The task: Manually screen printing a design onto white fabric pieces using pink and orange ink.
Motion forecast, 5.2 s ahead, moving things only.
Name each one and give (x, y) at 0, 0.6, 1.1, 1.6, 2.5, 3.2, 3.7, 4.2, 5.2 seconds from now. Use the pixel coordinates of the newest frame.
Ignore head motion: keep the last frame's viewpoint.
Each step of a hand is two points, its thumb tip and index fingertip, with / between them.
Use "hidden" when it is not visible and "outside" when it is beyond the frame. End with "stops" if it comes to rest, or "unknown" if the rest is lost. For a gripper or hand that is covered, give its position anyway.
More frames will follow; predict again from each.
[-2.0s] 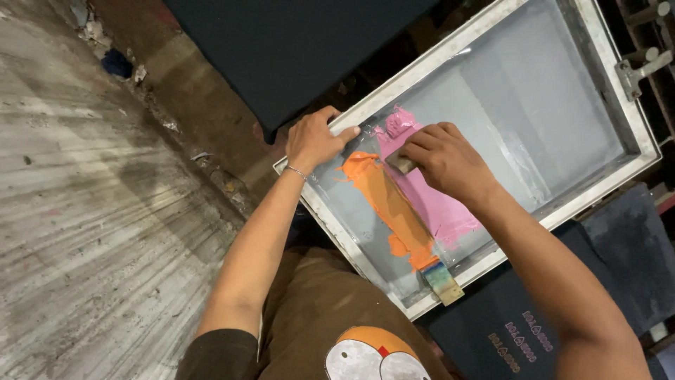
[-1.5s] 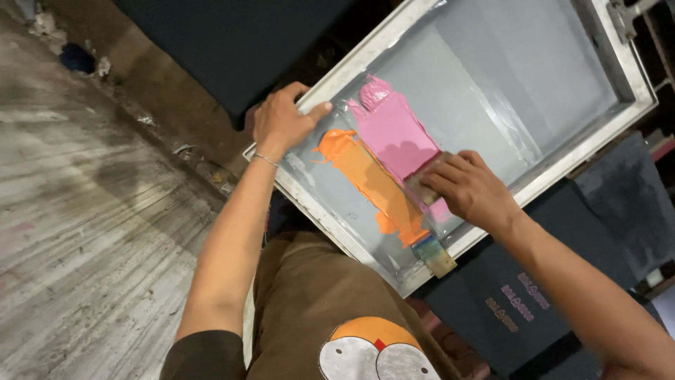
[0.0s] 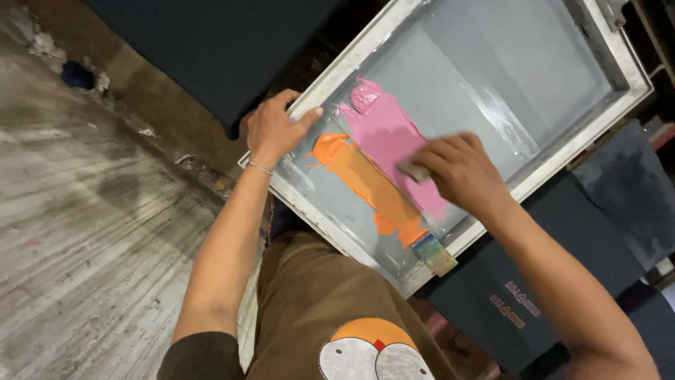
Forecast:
metal screen printing frame: (445, 114) (448, 120) (452, 122) (460, 139) (437, 137) (428, 121) (428, 118) (431, 125) (432, 125)
wide brown wooden squeegee: (418, 167) (408, 167) (449, 213) (497, 230) (472, 224) stops
narrow blue-green squeegee: (435, 254) (435, 254) (435, 254) (435, 254) (430, 246) (362, 196) (349, 176) (402, 218) (389, 208)
right hand: (427, 166)/(417, 163) (413, 164)/(410, 167) (449, 205)/(443, 207) (484, 215)/(499, 215) (427, 247)/(440, 247) (365, 199)/(357, 190) (374, 172)/(352, 175) (429, 224)/(399, 218) (420, 216)/(389, 209)

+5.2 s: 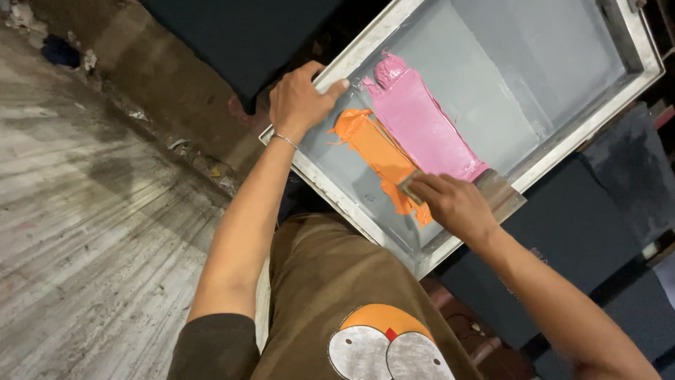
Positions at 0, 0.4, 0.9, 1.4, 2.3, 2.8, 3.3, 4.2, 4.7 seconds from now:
metal screen printing frame: (462, 100) (460, 96) (459, 96) (463, 99) (497, 125) (487, 113) (417, 98) (396, 49) (491, 111)
narrow blue-green squeegee: (411, 187) (412, 198) (382, 158) (419, 196) (451, 238) (450, 245) (405, 235) (378, 200) (393, 176)
left hand: (345, 82)/(325, 74) (345, 83)/(324, 73) (342, 85)/(325, 76) (344, 86)/(325, 76) (345, 77)/(315, 101) (327, 82)/(307, 93) (273, 65)/(252, 68) (249, 23)/(223, 19) (331, 90)/(308, 81)
right hand: (443, 194)/(412, 187) (430, 195)/(412, 189) (400, 155)/(391, 161) (432, 193)/(424, 200) (460, 238)/(454, 234) (459, 254)/(453, 247) (414, 235)/(409, 235) (381, 201)/(388, 198) (393, 185)/(394, 171)

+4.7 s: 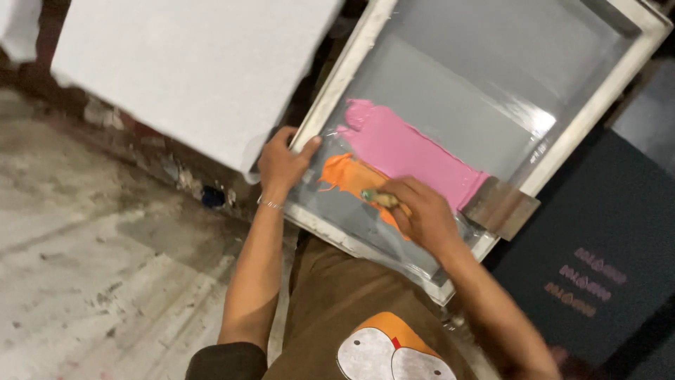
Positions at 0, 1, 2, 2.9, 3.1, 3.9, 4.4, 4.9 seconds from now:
metal screen printing frame: (464, 116) (482, 87) (480, 87) (479, 93) (481, 90) (477, 95) (458, 105) (419, 126)
narrow blue-green squeegee: (381, 198) (389, 184) (371, 174) (425, 209) (372, 178) (436, 206) (463, 220) (451, 240)
left hand: (319, 140)/(303, 136) (358, 105)/(337, 103) (354, 107)/(335, 107) (355, 108)/(333, 108) (355, 109)/(336, 110) (348, 107)/(325, 106) (328, 114)/(312, 115) (282, 128)/(267, 129)
right hand: (385, 205)/(381, 193) (432, 159)/(415, 167) (402, 154)/(396, 159) (461, 191)/(441, 193) (409, 159)/(400, 164) (474, 194)/(443, 194) (461, 222)/(456, 208) (433, 241)/(461, 240)

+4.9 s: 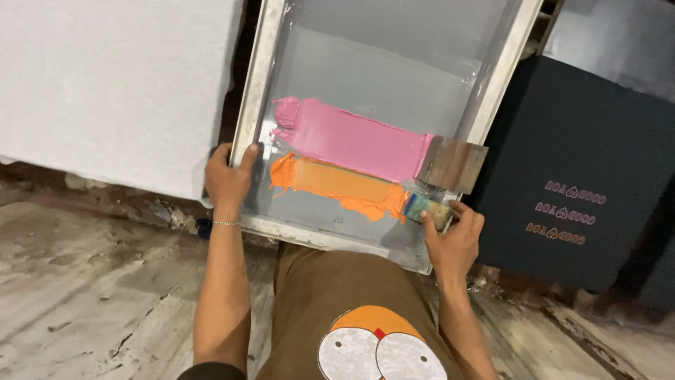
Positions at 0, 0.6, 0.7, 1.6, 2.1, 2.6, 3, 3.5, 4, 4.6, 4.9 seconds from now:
metal screen printing frame: (385, 106) (428, 99) (431, 93) (434, 69) (430, 75) (433, 73) (431, 75) (428, 78) (430, 79) (420, 84) (411, 82)
wide brown wooden squeegee: (454, 165) (429, 154) (375, 146) (358, 160) (431, 172) (306, 146) (374, 167) (406, 171) (326, 146) (413, 171) (437, 167)
left hand: (253, 145)/(240, 150) (296, 146)/(281, 149) (305, 142)/(289, 145) (316, 130)/(300, 133) (310, 135)/(294, 137) (312, 136)/(297, 137) (306, 134)/(290, 137) (306, 136)/(291, 140) (305, 140)/(291, 142) (294, 135)/(279, 140) (288, 125)/(274, 132)
right hand: (429, 214)/(456, 205) (454, 152)/(469, 144) (430, 145)/(432, 130) (432, 136)/(430, 140) (482, 157)/(474, 161) (370, 124)/(372, 128) (436, 152)/(435, 154) (465, 152)/(458, 155) (377, 129)/(380, 132) (436, 152)/(438, 156) (448, 147)/(446, 150)

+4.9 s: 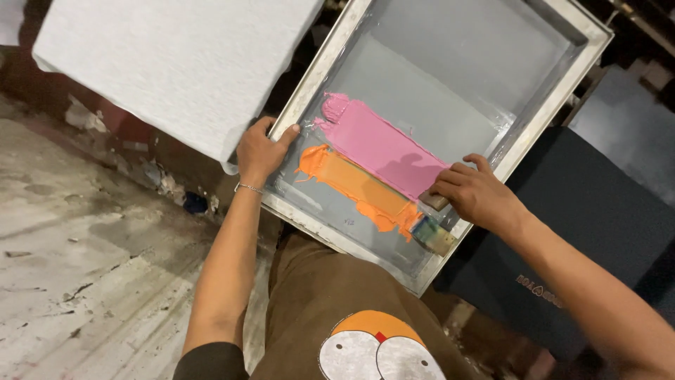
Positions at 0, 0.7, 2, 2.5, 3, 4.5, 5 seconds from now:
metal screen printing frame: (424, 121) (415, 106) (452, 132) (475, 129) (470, 123) (388, 58) (378, 63)
wide brown wooden squeegee: (438, 193) (464, 166) (518, 194) (517, 193) (509, 195) (341, 100) (399, 141)
left hand: (299, 126)/(284, 129) (291, 103)/(280, 116) (315, 139)/(292, 160) (337, 142)/(312, 165) (347, 142)/(318, 152) (289, 46)/(272, 55) (276, 44)/(260, 56)
right hand: (441, 190)/(439, 193) (475, 154)/(478, 152) (539, 187)/(536, 177) (535, 191)/(525, 181) (525, 193)/(515, 183) (348, 87)/(343, 96) (409, 140)/(394, 144)

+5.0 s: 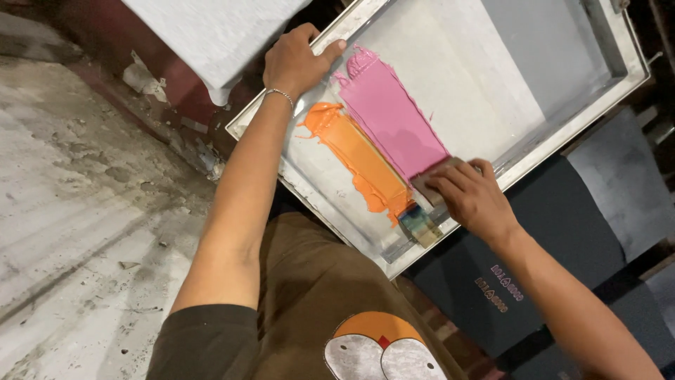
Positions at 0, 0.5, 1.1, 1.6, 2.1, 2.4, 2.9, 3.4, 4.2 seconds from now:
metal screen printing frame: (438, 97) (443, 97) (434, 101) (440, 99) (431, 99) (433, 104) (440, 107) (434, 101) (419, 101)
wide brown wooden squeegee: (435, 180) (370, 108) (428, 182) (372, 112) (414, 177) (425, 187) (367, 125) (398, 162) (431, 169)
left hand: (343, 43)/(318, 45) (343, 50)/(316, 52) (337, 46)/(311, 44) (337, 49)/(311, 47) (331, 45)/(305, 46) (335, 50)/(310, 51) (338, 55)/(313, 56) (331, 45)/(305, 50) (307, 35)/(288, 40)
right hand: (444, 183)/(430, 183) (381, 101)/(370, 110) (443, 192)/(422, 186) (389, 109)/(371, 117) (431, 180)/(407, 179) (442, 186)/(418, 183) (383, 112)/(377, 125) (404, 151)/(402, 163) (427, 175)/(437, 174)

